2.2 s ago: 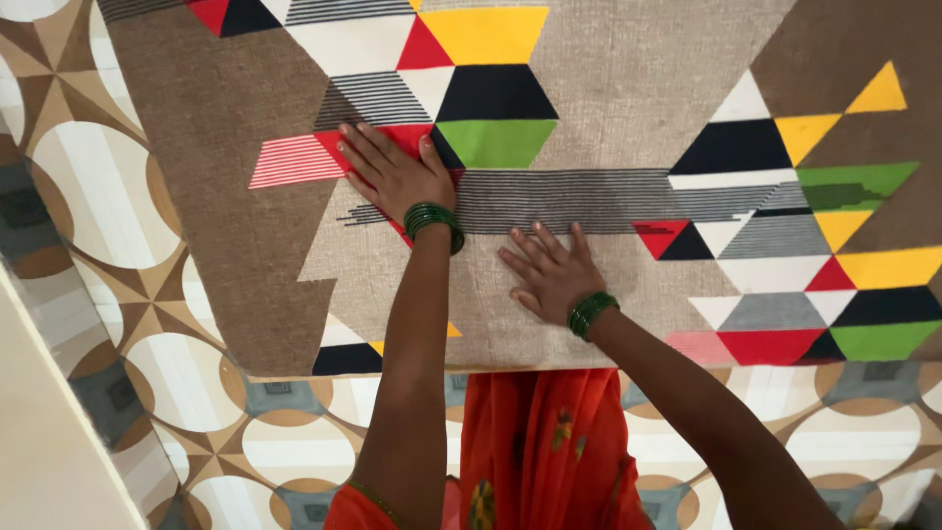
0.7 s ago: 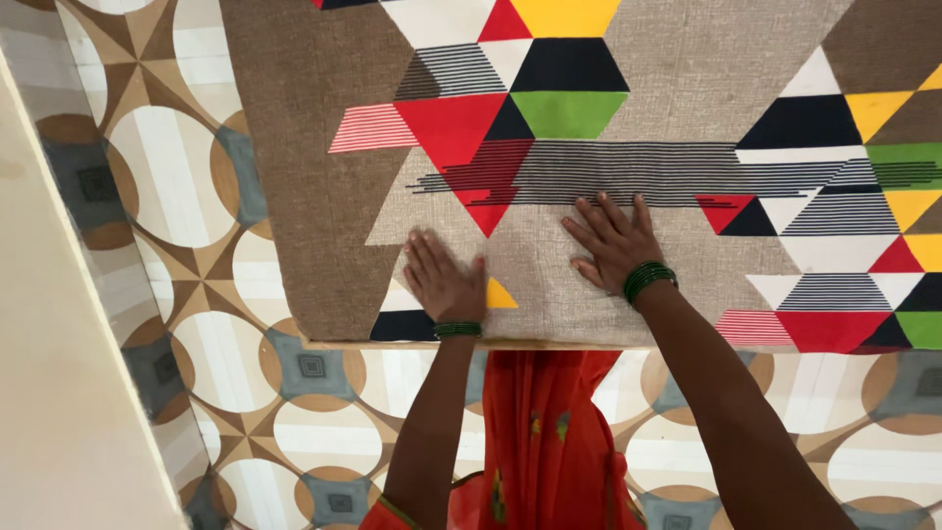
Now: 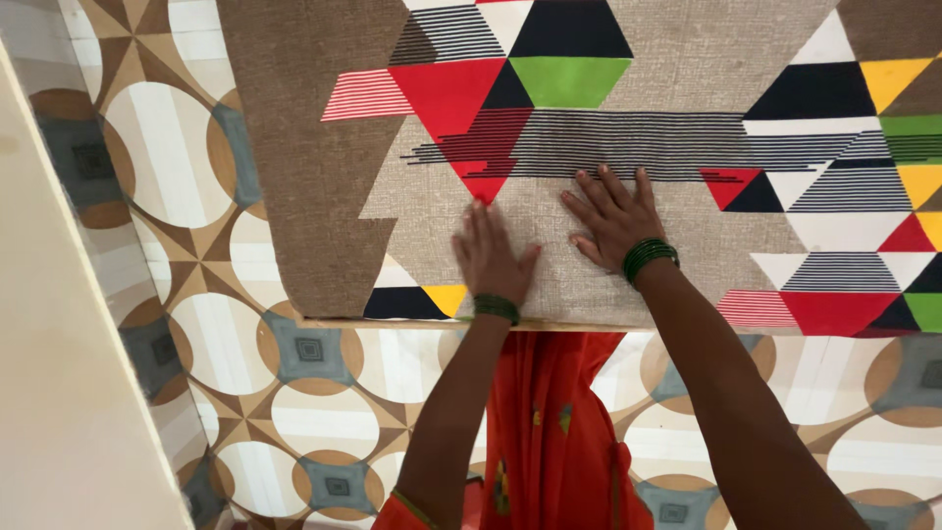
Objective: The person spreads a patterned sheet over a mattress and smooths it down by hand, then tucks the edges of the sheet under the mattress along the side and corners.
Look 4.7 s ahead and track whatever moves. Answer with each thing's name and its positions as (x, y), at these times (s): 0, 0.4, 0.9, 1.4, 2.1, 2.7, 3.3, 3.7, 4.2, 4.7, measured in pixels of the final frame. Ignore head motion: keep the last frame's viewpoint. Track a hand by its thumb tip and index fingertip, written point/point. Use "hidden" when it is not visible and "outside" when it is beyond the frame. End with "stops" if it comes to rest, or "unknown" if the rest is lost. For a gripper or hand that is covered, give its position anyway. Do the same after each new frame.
geometric patterned bedsheet: (589, 159) (593, 159) (597, 171) (596, 195) (575, 198) (563, 189) (536, 181) (523, 173) (507, 169) (509, 159)
left hand: (535, 243)/(482, 206) (490, 254)/(431, 222) (492, 253)/(433, 222) (491, 251)/(434, 222) (489, 255)/(431, 224) (486, 257)/(432, 225) (399, 256)/(338, 243) (432, 231)/(392, 182) (336, 219)/(276, 199) (349, 160)/(296, 118)
right hand: (573, 239)/(567, 196) (573, 239)/(568, 196) (575, 241)/(570, 197) (552, 273)/(549, 224) (522, 280)/(515, 228) (495, 287)/(490, 239) (492, 282)/(490, 238) (495, 281)/(493, 236) (496, 281)/(496, 236) (501, 282)/(503, 238)

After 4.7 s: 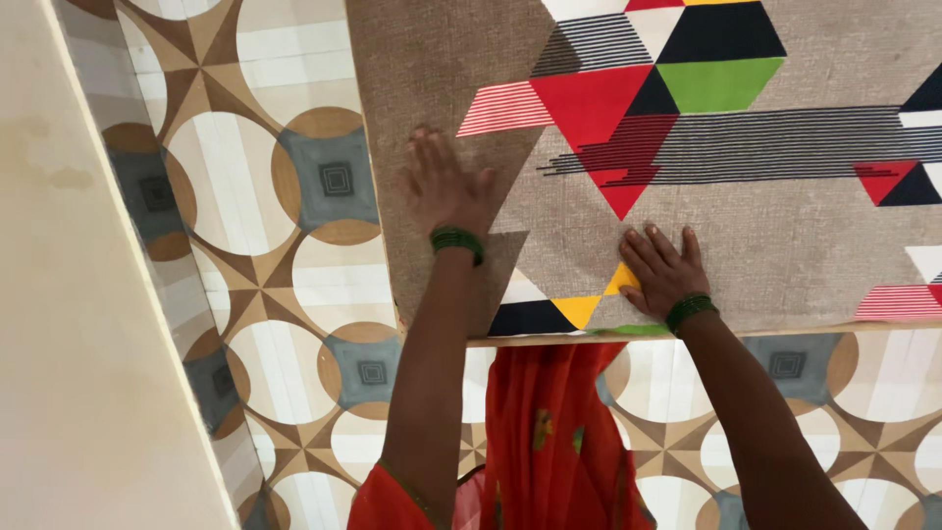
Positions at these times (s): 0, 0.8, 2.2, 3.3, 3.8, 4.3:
geometric patterned bedsheet: (655, 162) (667, 113) (566, 204) (543, 201) (535, 183) (536, 174)
left hand: (492, 172)/(439, 132) (446, 154)/(375, 140) (462, 178)/(381, 144) (459, 183)/(383, 140) (450, 201)/(383, 139) (369, 230)/(370, 167)
right hand: (625, 288)/(626, 244) (624, 288)/(626, 241) (482, 310)/(509, 275) (373, 347)/(408, 314) (370, 304)/(405, 305) (378, 301)/(405, 303)

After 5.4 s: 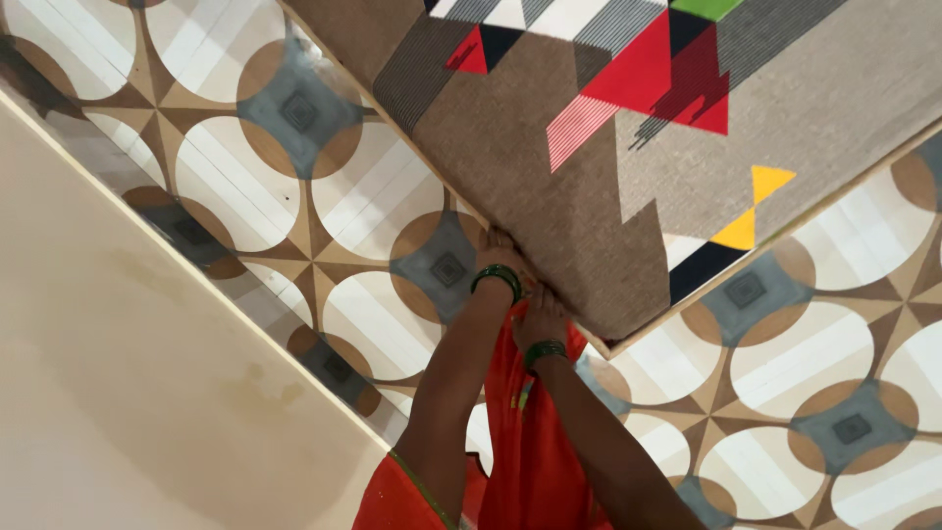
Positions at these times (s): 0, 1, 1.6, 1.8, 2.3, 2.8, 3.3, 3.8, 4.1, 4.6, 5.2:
geometric patterned bedsheet: (618, 125) (619, 85) (604, 98) (602, 88) (604, 64) (586, 47) (582, 28) (590, 4) outside outside outside
left hand: (526, 272)/(520, 234) (507, 248)/(510, 228) (500, 246)/(508, 230) (504, 246)/(511, 232) (460, 245)/(483, 223) (462, 221)/(478, 204) (479, 213)/(482, 194) (469, 223)/(484, 206) (575, 98)/(590, 57) (617, 72)/(629, 24) (604, 88)/(619, 40)
right hand: (514, 317)/(543, 281) (509, 311)/(543, 276) (484, 280)/(503, 254) (484, 273)/(511, 244) (491, 268)/(511, 241) (491, 264)/(512, 244) (491, 258)/(511, 244) (480, 265)/(501, 238) (553, 136)/(585, 97) (636, 95)/(676, 66) (741, 14)/outside

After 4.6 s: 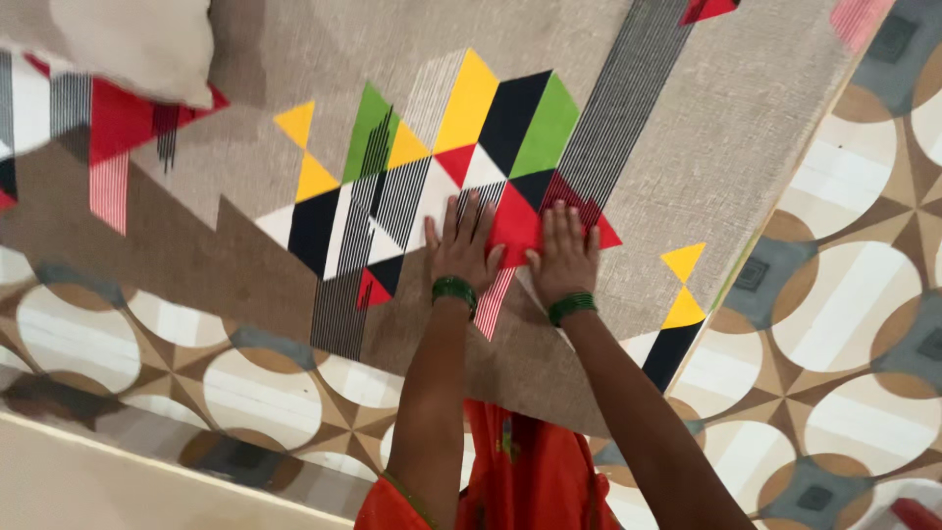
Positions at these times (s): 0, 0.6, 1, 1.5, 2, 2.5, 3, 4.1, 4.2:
geometric patterned bedsheet: (456, 184) (463, 157) (465, 139) (481, 85) (529, 14) outside outside outside outside
left hand: (500, 244)/(488, 202) (500, 249)/(490, 208) (497, 252)/(486, 211) (503, 249)/(485, 208) (707, 15)/outside (786, 22)/outside outside outside outside
right hand: (527, 249)/(548, 209) (576, 155)/(624, 117) (686, 114)/(741, 79) (720, 112)/(779, 85) (719, 116)/(777, 90) (706, 122)/(761, 99) (705, 126)/(757, 105) (695, 135)/(745, 116) (694, 136)/(744, 116)

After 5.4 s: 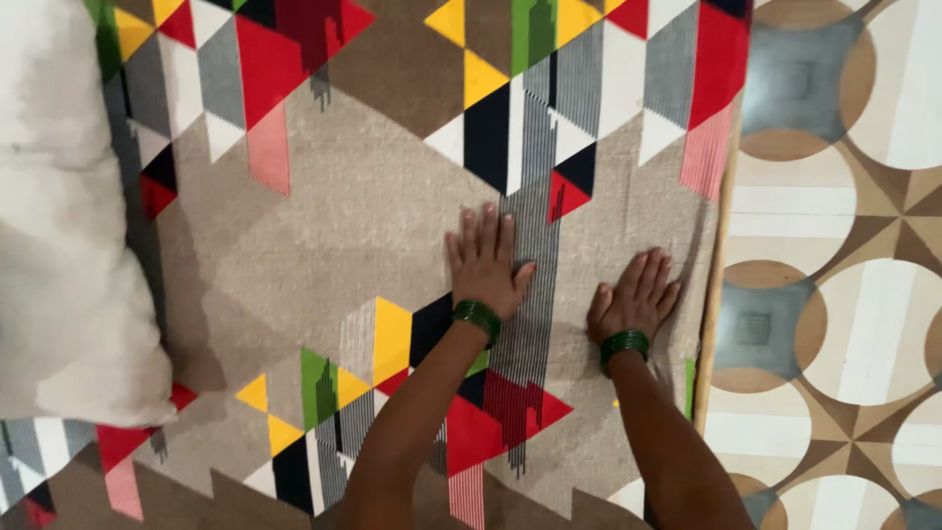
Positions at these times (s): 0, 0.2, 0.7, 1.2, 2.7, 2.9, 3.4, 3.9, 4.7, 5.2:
geometric patterned bedsheet: (412, 258) (420, 279) (420, 316) (432, 333) (418, 389) (417, 388) (415, 385) (416, 395) (430, 432) (423, 446)
left hand: (531, 263)/(507, 211) (559, 298)/(537, 244) (566, 322)/(549, 266) (564, 319)/(549, 267) (622, 466)/(608, 406) (612, 477)/(602, 413) (566, 469)/(547, 411) (565, 468)/(546, 409) (564, 466)/(548, 413) (568, 491)/(550, 439)
right hand: (605, 285)/(647, 253) (607, 284)/(650, 251) (610, 286)/(654, 252) (661, 329)/(717, 308) (634, 392)/(691, 371) (635, 391)/(692, 372) (636, 392)/(693, 372) (636, 398)/(692, 377) (636, 511)/(688, 491) (640, 513)/(691, 495)

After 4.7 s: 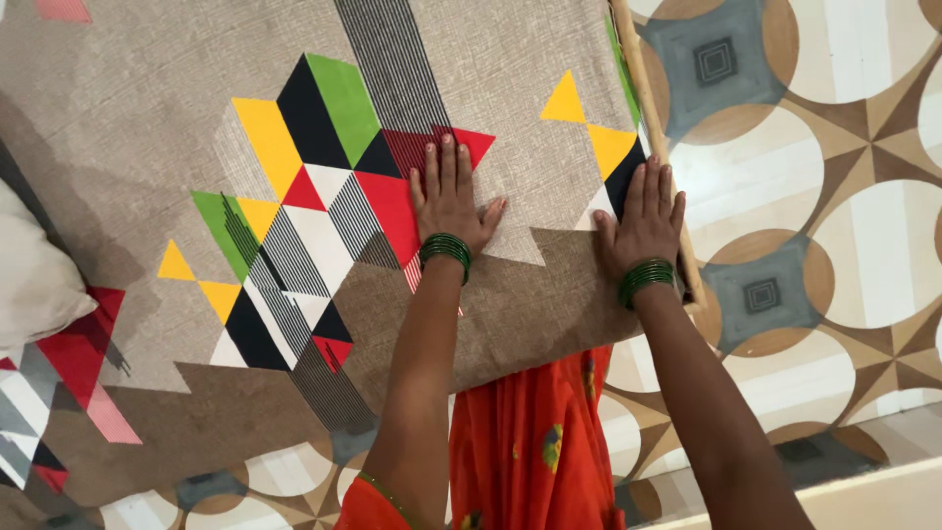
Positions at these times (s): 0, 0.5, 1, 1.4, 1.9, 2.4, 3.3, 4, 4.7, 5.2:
geometric patterned bedsheet: (339, 206) (335, 221) (338, 235) (350, 239) (349, 265) (324, 287) (294, 308) (280, 319) (244, 330) (208, 334)
left hand: (503, 198)/(460, 144) (511, 213)/(469, 163) (589, 319)/(571, 257) (587, 320)/(573, 259) (579, 318)/(570, 260) (458, 354)/(440, 306) (419, 398)/(407, 343) (410, 403)/(400, 345) (405, 395)/(395, 339) (338, 445)/(325, 386)
right hand: (597, 210)/(644, 162) (601, 210)/(648, 164) (599, 207)/(648, 161) (598, 218)/(645, 172) (589, 286)/(627, 246) (588, 293)/(626, 253) (551, 294)/(589, 253) (384, 285)/(389, 236) (237, 353)/(217, 304) (238, 350)/(210, 312)

